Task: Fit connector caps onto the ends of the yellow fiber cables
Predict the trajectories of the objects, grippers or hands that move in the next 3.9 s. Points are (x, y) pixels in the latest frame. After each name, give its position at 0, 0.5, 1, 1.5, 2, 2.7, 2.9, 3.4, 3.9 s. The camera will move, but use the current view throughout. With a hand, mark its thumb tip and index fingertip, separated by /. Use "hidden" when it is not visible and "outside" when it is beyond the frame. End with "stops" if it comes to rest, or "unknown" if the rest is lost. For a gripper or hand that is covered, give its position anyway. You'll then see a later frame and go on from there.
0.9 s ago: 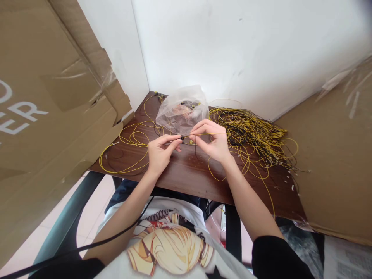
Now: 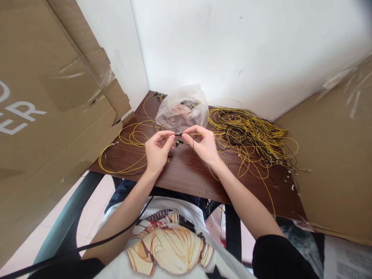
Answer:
left hand: (176, 137)/(174, 134) (176, 138)/(174, 136) (179, 141)/(180, 140) (179, 140)/(178, 139) (178, 139)/(177, 138) (179, 140)/(179, 136) (179, 140)/(179, 136) (179, 140)/(178, 134) (179, 139)/(176, 134)
right hand: (183, 135)/(183, 135) (183, 135)/(182, 136) (187, 131)/(189, 131) (188, 131)/(189, 129) (186, 134)/(189, 133) (189, 128)/(186, 138) (187, 131)/(188, 145) (190, 132)/(192, 144) (199, 122)/(193, 143)

